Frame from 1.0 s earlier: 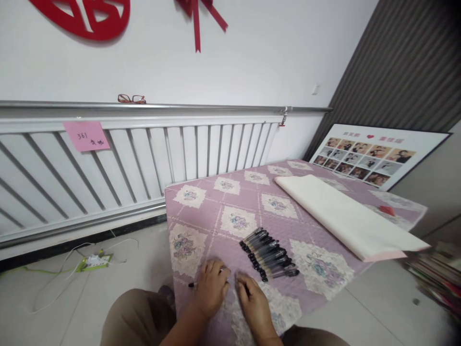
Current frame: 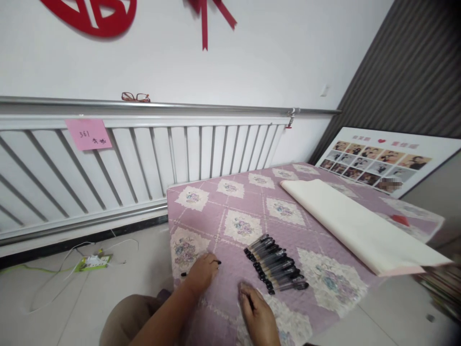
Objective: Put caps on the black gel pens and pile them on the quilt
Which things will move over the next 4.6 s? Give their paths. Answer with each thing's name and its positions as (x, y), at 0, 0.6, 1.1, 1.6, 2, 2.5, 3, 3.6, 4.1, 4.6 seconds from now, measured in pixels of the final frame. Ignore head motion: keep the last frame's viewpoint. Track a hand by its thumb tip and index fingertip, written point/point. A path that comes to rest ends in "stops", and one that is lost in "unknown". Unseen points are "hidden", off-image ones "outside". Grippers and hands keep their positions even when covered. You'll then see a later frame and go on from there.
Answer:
black gel pen: (185, 274) (180, 272) (196, 273) (201, 265) (204, 264) (199, 265) stops
clear and black pen cap: (218, 261) (213, 257) stops
black gel pen: (290, 286) (290, 286) (290, 286) (290, 286) (290, 286) (290, 286) (285, 290) (249, 294) (240, 294) (239, 294)
clear and black pen cap: (302, 285) (302, 285) (302, 285) (302, 285) (302, 285) (302, 285) (299, 290) (263, 304) (249, 298) (250, 297)
left hand: (220, 269)/(221, 271) (212, 271)/(215, 266) (190, 274)/(192, 275) (198, 266)/(199, 268) (205, 269)/(207, 264) (231, 293)/(237, 295) (232, 293)/(236, 297) (236, 300)/(243, 287) (234, 295)/(240, 294) (235, 296)/(239, 296)
right hand: (244, 295)/(238, 291) (244, 294)/(239, 290) (244, 294)/(239, 289) (244, 294)/(239, 290) (246, 296)/(239, 292) (260, 299)/(253, 293) (303, 300)/(299, 283) (270, 311)/(261, 303) (251, 293)/(250, 292) (255, 290)/(254, 295)

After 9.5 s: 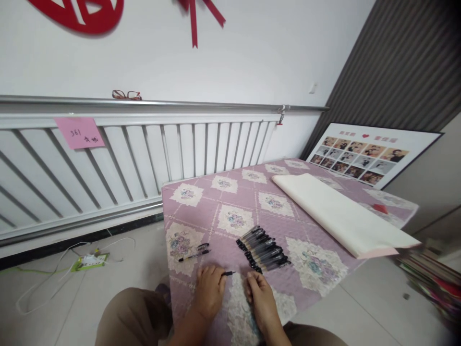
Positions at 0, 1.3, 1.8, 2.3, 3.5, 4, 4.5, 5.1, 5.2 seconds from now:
black gel pen: (225, 274) (201, 260) (193, 267) stops
clear and black pen cap: (251, 275) (207, 261) stops
black gel pen: (272, 266) (272, 266) (272, 266) (272, 266) (277, 280) (242, 283) (220, 276) (223, 285) (220, 286)
clear and black pen cap: hidden hidden hidden hidden (290, 276) (247, 272) (228, 263) (236, 279) (234, 280)
left hand: (222, 276)/(227, 275) (196, 263)/(203, 257) (203, 265)/(205, 256) (201, 266)/(205, 259) (205, 289)/(212, 285) (217, 295)/(222, 286) (215, 287)/(218, 276) (212, 291)/(219, 283) (212, 292)/(219, 284)
right hand: (248, 272)/(248, 279) (221, 253)/(220, 254) (221, 261)/(219, 264) (269, 282)/(267, 278) (266, 279)/(265, 279) (236, 303)/(231, 302) (222, 292)/(213, 286) (240, 276)/(237, 278) (238, 276)/(236, 281)

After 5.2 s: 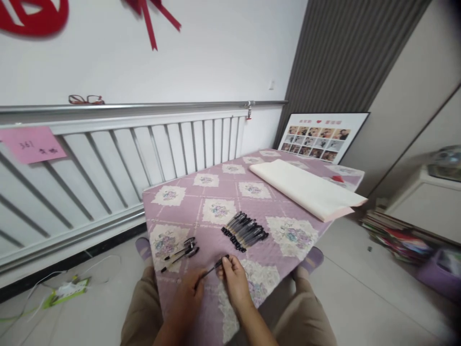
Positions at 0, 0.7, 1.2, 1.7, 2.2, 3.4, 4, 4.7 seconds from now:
right hand: (223, 257)/(222, 263) (214, 265)/(214, 260) (216, 263)/(217, 256) (220, 260)/(221, 256) (216, 261)/(216, 270) (210, 265)/(214, 275) stops

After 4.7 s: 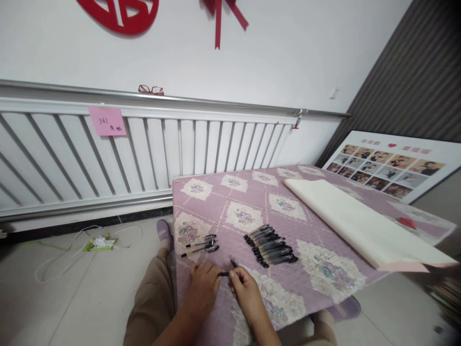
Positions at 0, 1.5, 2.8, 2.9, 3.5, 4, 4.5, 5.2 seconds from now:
black gel pen: (221, 274) (205, 277) (207, 274) (207, 274) (202, 258) stops
clear and black pen cap: (234, 262) (234, 263) (224, 270) (225, 271) (219, 255) (219, 250) stops
left hand: (216, 275)/(223, 274) (219, 277)/(223, 279) (218, 273)/(223, 268) (220, 272)/(226, 264) (217, 258)/(219, 255) (214, 255)/(220, 251) (215, 267)/(221, 268) (217, 268)/(222, 265)
right hand: (229, 270)/(231, 280) (236, 269)/(233, 270) (233, 272)/(223, 265) (234, 270)/(225, 263) (234, 268)/(228, 266) (237, 269)/(230, 266) (265, 267)/(264, 256) (273, 269)/(266, 262)

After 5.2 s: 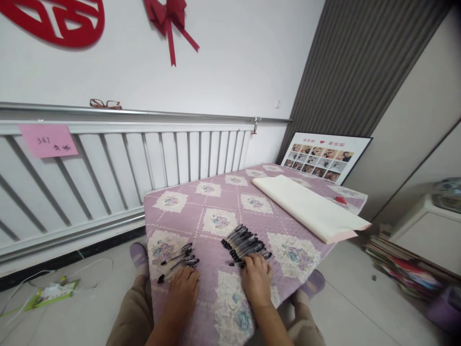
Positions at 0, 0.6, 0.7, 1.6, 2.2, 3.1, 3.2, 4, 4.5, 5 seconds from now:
black gel pen: (250, 259) (208, 276) (207, 276) (205, 284) (201, 279) (205, 284) stops
clear and black pen cap: (267, 256) (219, 272) (220, 270) (217, 282) (222, 270) (214, 272) stops
left hand: (195, 280)/(200, 276) (198, 282)/(202, 279) (198, 282)/(201, 279) (203, 285)/(204, 285) (198, 281)/(200, 282) (203, 287)/(203, 288) stops
right hand: (248, 266)/(242, 260) (217, 277)/(216, 265) (226, 270)/(228, 259) (214, 279)/(211, 281) (225, 270)/(224, 270) (214, 278)/(217, 291) (214, 278)/(216, 290) (214, 278)/(216, 289) (213, 279)/(214, 283) (213, 281)/(214, 278)

